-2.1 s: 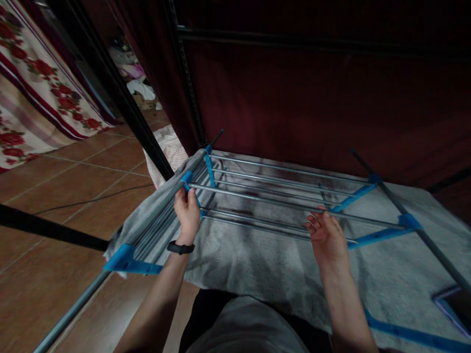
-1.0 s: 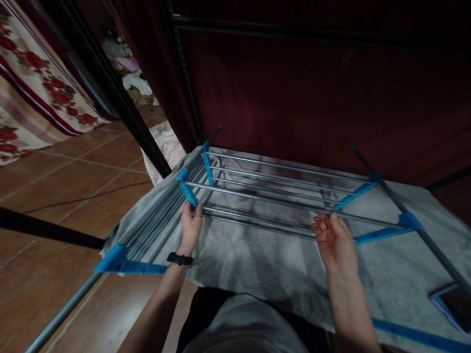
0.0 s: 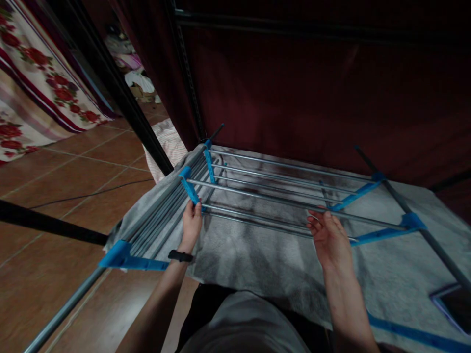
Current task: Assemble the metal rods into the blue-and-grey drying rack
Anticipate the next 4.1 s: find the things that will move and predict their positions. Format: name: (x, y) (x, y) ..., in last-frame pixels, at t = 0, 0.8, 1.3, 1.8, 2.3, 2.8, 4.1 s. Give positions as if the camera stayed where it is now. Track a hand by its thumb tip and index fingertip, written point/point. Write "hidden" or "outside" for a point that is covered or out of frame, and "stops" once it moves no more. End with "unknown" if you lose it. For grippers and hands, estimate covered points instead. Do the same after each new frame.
blue-and-grey drying rack: (271, 214) (269, 215) (286, 217) (288, 219) (290, 217) (285, 216) (277, 212)
right hand: (325, 212)/(323, 215) (323, 212)/(319, 215) (329, 209)/(322, 213) (331, 208)/(324, 212) (333, 209)/(323, 214) (345, 216)/(335, 217) (390, 230)/(398, 224)

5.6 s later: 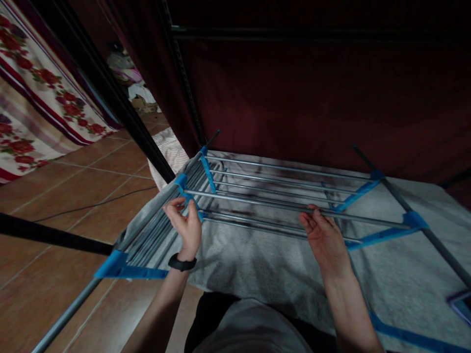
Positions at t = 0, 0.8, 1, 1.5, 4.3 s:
left hand: (191, 203)/(185, 202) (190, 188)/(192, 188) (188, 190)/(192, 188) stops
right hand: (315, 212)/(317, 216) (316, 212)/(319, 217) (317, 212)/(319, 218) (317, 212)/(320, 218) (402, 243)/(430, 234)

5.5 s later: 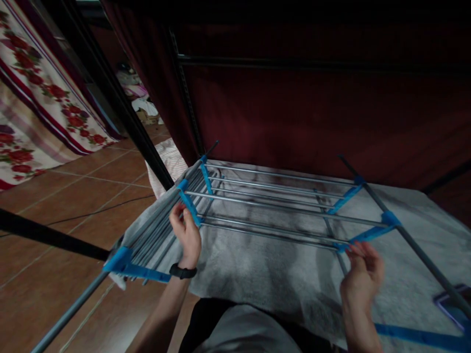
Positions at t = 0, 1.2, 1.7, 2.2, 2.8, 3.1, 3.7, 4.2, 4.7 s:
grey metal rod: hidden hidden hidden hidden (308, 169) (283, 221) (257, 252) (267, 252) (267, 252)
left hand: (189, 209)/(186, 203) (193, 217)/(182, 223) unknown
right hand: (350, 251)/(361, 245) (292, 265)/(285, 261) (292, 264)/(285, 261) (292, 264)/(285, 260) (292, 264)/(285, 260) (292, 262)/(286, 259) (323, 257)/(321, 252) (332, 263)/(331, 265) (329, 265)/(327, 265)

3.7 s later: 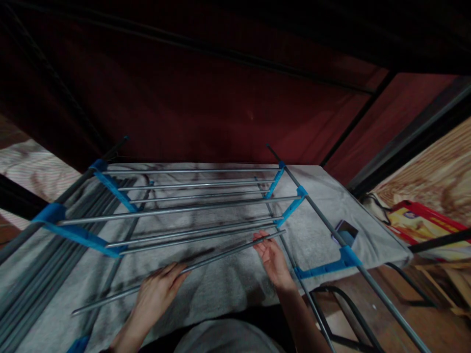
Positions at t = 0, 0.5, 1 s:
grey metal rod: (205, 262) (217, 256) (217, 256)
left hand: (185, 273)/(187, 268) (166, 273)/(175, 262) (159, 275)/(165, 264)
right hand: (265, 241)/(263, 236) (274, 242)/(274, 243) (272, 244)/(271, 244)

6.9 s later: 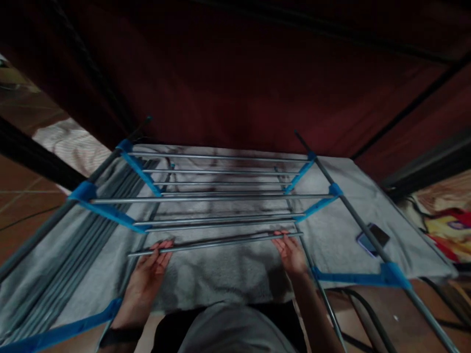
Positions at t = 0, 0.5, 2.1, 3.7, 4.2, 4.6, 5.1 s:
grey metal rod: (227, 242) (228, 242) (234, 238) (233, 245) (231, 247) (232, 251) (231, 251)
left hand: (160, 251)/(158, 247) (158, 247)/(160, 246) (144, 248)/(146, 240) (168, 252)/(168, 246) (187, 249)/(186, 258) (210, 265)/(211, 256) (210, 264)/(212, 256)
right hand: (285, 236)/(285, 234) (290, 231)/(290, 230) (299, 229)/(298, 229) (277, 239)/(279, 240) (276, 240)/(276, 240) stops

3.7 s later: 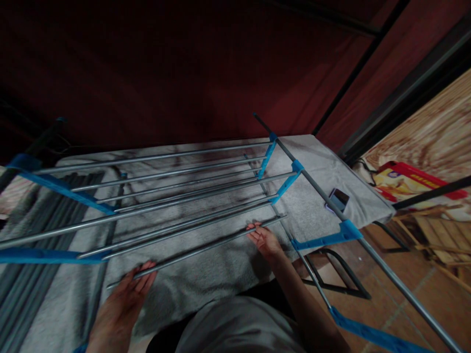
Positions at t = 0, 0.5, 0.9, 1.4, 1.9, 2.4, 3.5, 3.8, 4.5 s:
grey metal rod: (213, 244) (211, 248) (213, 251) stops
left hand: (139, 275)/(138, 269) (158, 266)/(163, 275) (190, 273)/(190, 263) (190, 272)/(192, 263) (188, 274)/(189, 268) (188, 275)/(190, 267) (182, 278)/(180, 272) (183, 277)/(181, 271) (177, 277)/(177, 273)

